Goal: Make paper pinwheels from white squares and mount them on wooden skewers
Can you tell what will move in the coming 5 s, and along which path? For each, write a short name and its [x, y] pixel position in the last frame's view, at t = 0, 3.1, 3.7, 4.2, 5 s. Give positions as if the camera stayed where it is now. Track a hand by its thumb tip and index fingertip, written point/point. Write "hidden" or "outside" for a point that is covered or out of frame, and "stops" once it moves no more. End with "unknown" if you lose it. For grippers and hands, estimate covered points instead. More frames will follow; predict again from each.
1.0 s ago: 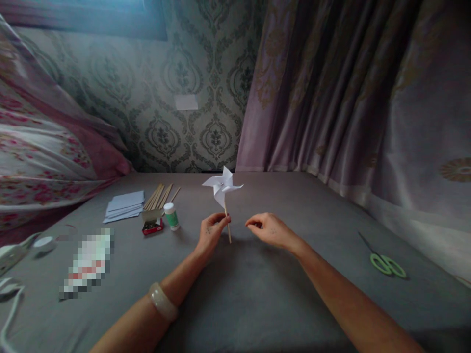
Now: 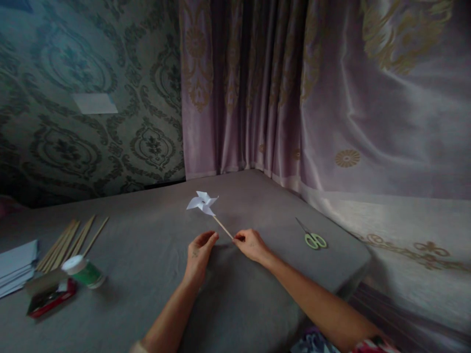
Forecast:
white paper pinwheel on a wooden skewer: [207, 208] hidden [252, 179] stops
left hand: [218, 234]/[218, 233] [219, 248]/[220, 242] [219, 248]/[221, 242] [221, 249]/[224, 246] [219, 252]/[224, 247]

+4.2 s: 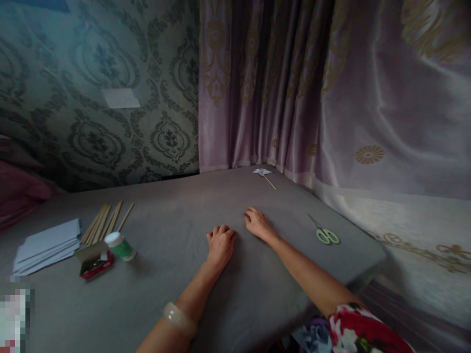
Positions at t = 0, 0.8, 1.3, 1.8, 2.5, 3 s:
right hand: [246, 218]/[243, 214] [284, 190]/[288, 188] [275, 189]/[279, 188] [276, 189]/[280, 188] [276, 191]/[280, 190] [279, 200]/[280, 200]

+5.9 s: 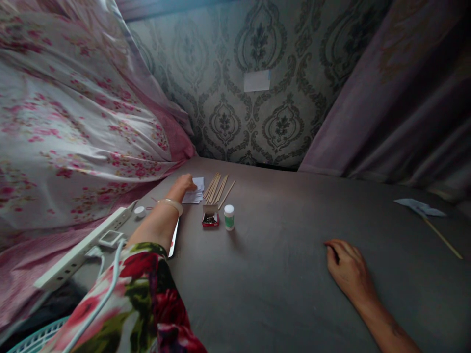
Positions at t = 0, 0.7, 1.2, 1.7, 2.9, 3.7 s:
white paper square: [196, 183] [192, 177] [221, 182] [283, 192] [328, 239] [325, 239]
right hand: [329, 249]/[323, 245] [329, 248]/[322, 245] [331, 248]/[321, 244] [333, 252]/[322, 245] [346, 245]/[337, 242] [347, 244]/[342, 250]

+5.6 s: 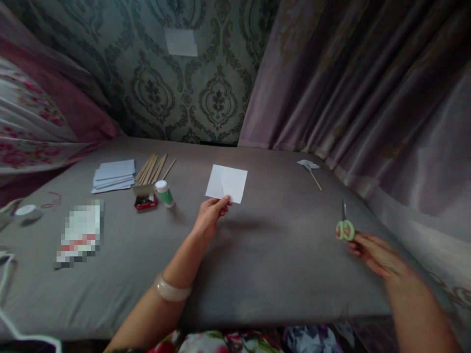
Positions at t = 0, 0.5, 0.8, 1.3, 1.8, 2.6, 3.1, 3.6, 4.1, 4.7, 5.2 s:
white paper square: [227, 183] [221, 180] [219, 180] [221, 183] [221, 182] [221, 183] [220, 183] [215, 161] [211, 169] [214, 170] [215, 170]
green-handled scissors: hidden [258, 198] [243, 216] [239, 221] [240, 219] [239, 219] [239, 219] [246, 196] [240, 198] stops
left hand: [231, 197]/[229, 204] [226, 193]/[223, 202] [222, 193]/[221, 202] [225, 194]/[223, 203] [225, 194]/[224, 204] [225, 195]/[224, 204] [224, 195]/[223, 204] [222, 171]/[218, 179] [218, 177]/[216, 185] stops

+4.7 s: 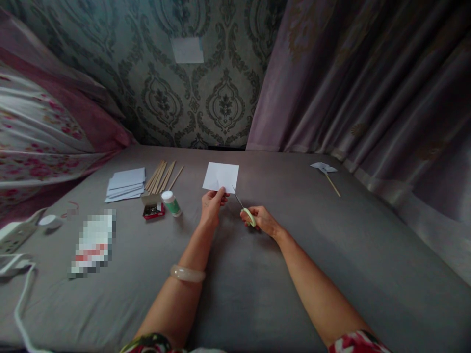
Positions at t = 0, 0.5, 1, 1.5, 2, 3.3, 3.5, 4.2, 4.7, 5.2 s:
white paper square: [221, 177] [222, 178] [223, 178] [223, 178] [222, 178] [228, 179] [228, 180] [228, 180] [219, 179] [242, 191]
green-handled scissors: [245, 210] [245, 211] [245, 211] [244, 212] [244, 212] [245, 211] [245, 211] [245, 210] [245, 210] [274, 192]
left hand: [226, 187]/[225, 194] [228, 188]/[226, 196] [228, 188]/[226, 196] [227, 188]/[227, 196] [227, 188]/[227, 196] [232, 191]/[230, 199] [232, 191]/[230, 199] [232, 191]/[230, 199] [225, 189]/[223, 196] [232, 201]/[235, 203]
right hand: [239, 214]/[244, 222] [238, 215]/[246, 223] [238, 215]/[246, 223] [237, 215]/[246, 223] [237, 216]/[246, 223] [238, 214]/[246, 223] [238, 213]/[245, 223] [238, 214]/[246, 223] [238, 213]/[246, 220] [265, 191]/[266, 201]

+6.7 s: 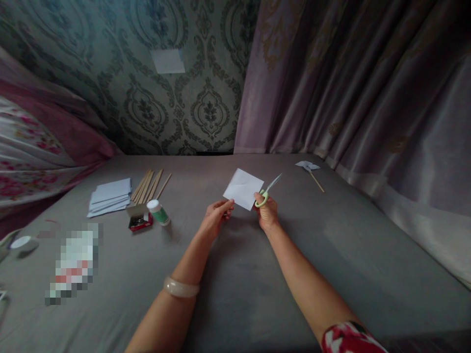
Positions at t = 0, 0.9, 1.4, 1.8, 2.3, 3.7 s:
white paper square: [244, 189] [230, 186] [209, 180] stops
green-handled scissors: [266, 193] [255, 196] [237, 210] [233, 214] stops
left hand: [235, 201]/[233, 205] [233, 201]/[229, 208] [215, 194]/[213, 200] stops
right hand: [254, 193]/[257, 199] [245, 196]/[248, 204] [228, 215]/[236, 219] [225, 221]/[236, 224] stops

